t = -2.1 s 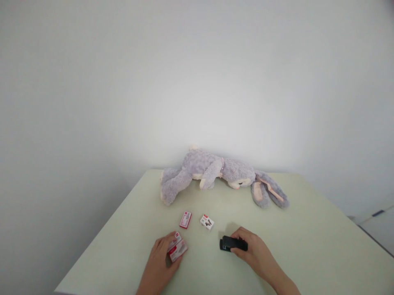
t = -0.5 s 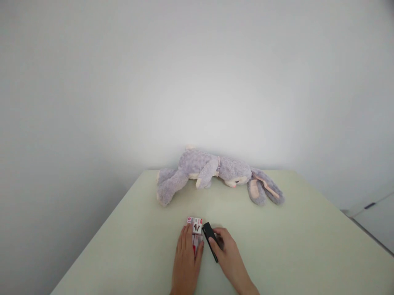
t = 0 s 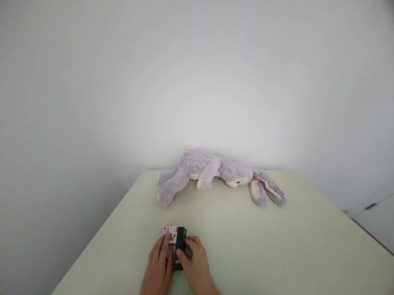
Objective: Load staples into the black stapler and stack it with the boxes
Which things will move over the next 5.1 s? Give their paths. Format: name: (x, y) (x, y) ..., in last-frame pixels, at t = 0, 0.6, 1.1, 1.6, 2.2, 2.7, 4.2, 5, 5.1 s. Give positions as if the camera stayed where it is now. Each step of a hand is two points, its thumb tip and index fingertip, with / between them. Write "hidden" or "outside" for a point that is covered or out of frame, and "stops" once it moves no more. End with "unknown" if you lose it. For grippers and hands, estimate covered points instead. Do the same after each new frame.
black stapler: (180, 247) (163, 244) (163, 244) (163, 244) (163, 244) (163, 244) (163, 244) (214, 235) (212, 233)
small white box with stapler picture: (172, 234) (156, 232) stops
red and white staple box: (166, 233) (149, 232) stops
red and white staple box: (166, 250) (142, 255) stops
white staple box with red logo: (169, 255) (151, 254) stops
left hand: (169, 255)/(171, 236) (192, 253)/(194, 234) (209, 251)/(209, 230) (209, 251)/(210, 230) (209, 249)/(209, 230) (209, 249)/(209, 230) (210, 267)/(212, 244) (212, 265)/(210, 243) (211, 266)/(209, 243)
right hand: (181, 251)/(179, 243) (224, 249)/(224, 229) (231, 253)/(230, 233) (231, 253)/(230, 232) (231, 253)/(230, 233) (231, 253)/(230, 233) (176, 239)/(181, 221) (207, 240)/(202, 230) (203, 232)/(203, 228)

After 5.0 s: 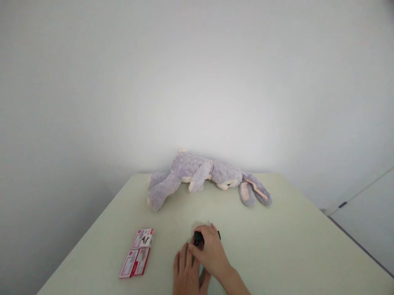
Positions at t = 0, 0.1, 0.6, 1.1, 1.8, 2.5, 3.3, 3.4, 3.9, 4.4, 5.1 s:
black stapler: (204, 238) (203, 236) (211, 233) (211, 234) (211, 234) (211, 234) (219, 243) (219, 243) (218, 244) (210, 248) (212, 236)
white staple box with red logo: (140, 262) (140, 262) (140, 262) (189, 267) (207, 265) (223, 262) (213, 268) (213, 268) (213, 268) (213, 268) (218, 262)
silver strip of staples: hidden hidden hidden hidden (210, 262) (190, 269) (203, 249) (202, 249) (201, 249) (205, 249) hidden
left hand: (203, 268)/(201, 246) (202, 269)/(200, 246) (184, 257)/(185, 242) (185, 278)/(190, 261) (205, 273)/(206, 249) (202, 260)/(203, 251) (203, 258)/(202, 247) (203, 259)/(202, 248) (203, 259)/(202, 247) (203, 258)/(203, 247) (208, 287)/(228, 268)
right hand: (197, 243)/(193, 233) (194, 235)/(194, 231) (245, 232)/(238, 225) (214, 266)/(212, 271) (218, 261)/(214, 263) (231, 269)/(225, 253) (207, 248)/(203, 251) (205, 249)/(203, 253) (211, 258)/(207, 251) (215, 247)/(216, 242) (217, 243)/(218, 238)

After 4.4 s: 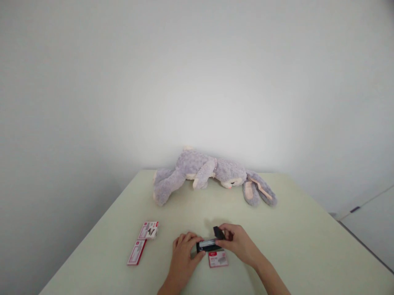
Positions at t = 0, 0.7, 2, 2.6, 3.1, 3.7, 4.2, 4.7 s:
black stapler: (212, 243) (214, 232) (211, 247) stops
small white box with stapler picture: (152, 229) (152, 229) (152, 229) (152, 229) (152, 229) (152, 229) (153, 229) (200, 233)
red and white staple box: (144, 230) (144, 230) (144, 230) (144, 230) (144, 231) (195, 254) (201, 253) (200, 254)
red and white staple box: (137, 252) (137, 252) (176, 264) (205, 255) (203, 258) (203, 258) (203, 258) (201, 267)
white staple box with red logo: (218, 259) (219, 255) (202, 253) stops
left hand: (205, 252)/(205, 242) (209, 279)/(229, 262) (177, 278)/(176, 252) (214, 283)/(209, 249) (145, 235)/(150, 219) (195, 270)/(204, 242) (153, 223)/(151, 223) (198, 231)/(200, 233)
right hand: (217, 242)/(218, 237) (219, 238)/(220, 234) (211, 247)/(210, 242) (212, 250)/(210, 247) (211, 249)/(209, 246) (211, 249)/(209, 244) (212, 269)/(221, 244) (208, 271)/(212, 244)

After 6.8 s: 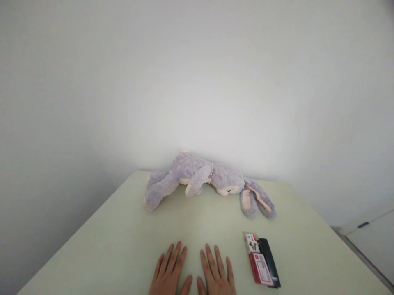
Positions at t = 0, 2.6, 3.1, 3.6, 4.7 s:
black stapler: (269, 262) (269, 262) (269, 262) (269, 262) (222, 270)
red and white staple box: (262, 268) (262, 268) (262, 268) (262, 268) (172, 258)
red and white staple box: (255, 270) (255, 270) (255, 270) (255, 270) (178, 257)

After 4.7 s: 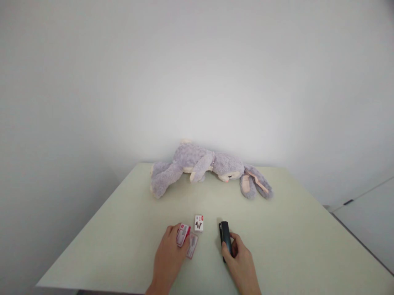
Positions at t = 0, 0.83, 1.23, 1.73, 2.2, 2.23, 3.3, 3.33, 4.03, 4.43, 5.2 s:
black stapler: (226, 241) (226, 242) (228, 244) (203, 236) (218, 239) (218, 240) (216, 240) stops
red and white staple box: (182, 234) (177, 209) stops
red and white staple box: (187, 234) (169, 234) (162, 238) stops
white staple box with red logo: (192, 245) (192, 245) (191, 241) (199, 258) (203, 257) (204, 258) (199, 260) (198, 259) (198, 259) (200, 258) (208, 257)
silver strip of staples: hidden hidden hidden hidden (202, 238) (202, 238) (196, 240) (196, 239) (205, 255) hidden hidden
left hand: (186, 234)/(185, 226) (178, 239)/(183, 228) (196, 245)/(194, 232) (201, 259)/(200, 242) (188, 268)/(197, 255) (190, 269)/(198, 255) (198, 268)/(199, 247) (198, 268)/(199, 246) (197, 268)/(198, 251) (198, 270)/(197, 253) (205, 268)/(207, 249)
right hand: (224, 242)/(226, 237) (224, 248)/(227, 237) (232, 250)/(229, 236) (200, 235)/(205, 233) (240, 244)/(232, 252) (235, 246)/(228, 256) (194, 240)/(194, 241) (194, 240)/(193, 242) (204, 256)/(200, 258) (211, 264)/(203, 263) (232, 241)/(232, 230)

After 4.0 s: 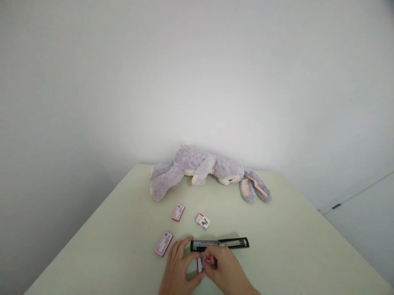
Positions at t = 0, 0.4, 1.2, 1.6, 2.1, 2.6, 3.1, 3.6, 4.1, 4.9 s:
black stapler: (220, 244) (220, 244) (219, 243) (218, 239) (201, 237) (219, 239) (224, 243) (228, 245) (232, 238) (200, 240)
small white box with stapler picture: (203, 220) (203, 220) (203, 220) (203, 220) (203, 220) (203, 220) (203, 220) (203, 220) (203, 220) (192, 228)
red and white staple box: (178, 213) (178, 213) (178, 213) (178, 213) (178, 213) (178, 213) (178, 213) (188, 220) (194, 229) (182, 227)
red and white staple box: (164, 243) (164, 243) (164, 243) (164, 243) (164, 243) (166, 240) (168, 240) (184, 238) (182, 239) (180, 241)
white staple box with red logo: (202, 265) (204, 264) (212, 263) (211, 268) (211, 266) (177, 249) (174, 247) (189, 241) (205, 250) (190, 248)
left hand: (201, 274)/(201, 256) (202, 277)/(201, 259) (209, 274)/(210, 255) (202, 273)/(208, 255) (201, 272)/(209, 254) (168, 263)/(178, 241) (173, 248)/(171, 228) (186, 242)/(190, 219) (207, 247)/(197, 225) (188, 243)/(190, 226)
right hand: (208, 262)/(204, 263) (216, 269)/(208, 269) (236, 245)/(235, 234) (230, 240)/(230, 235) (202, 244)/(205, 239) (223, 245)/(222, 242) (228, 250)/(225, 245) (232, 251)/(229, 247) (229, 233)/(231, 234) (200, 238)/(196, 241)

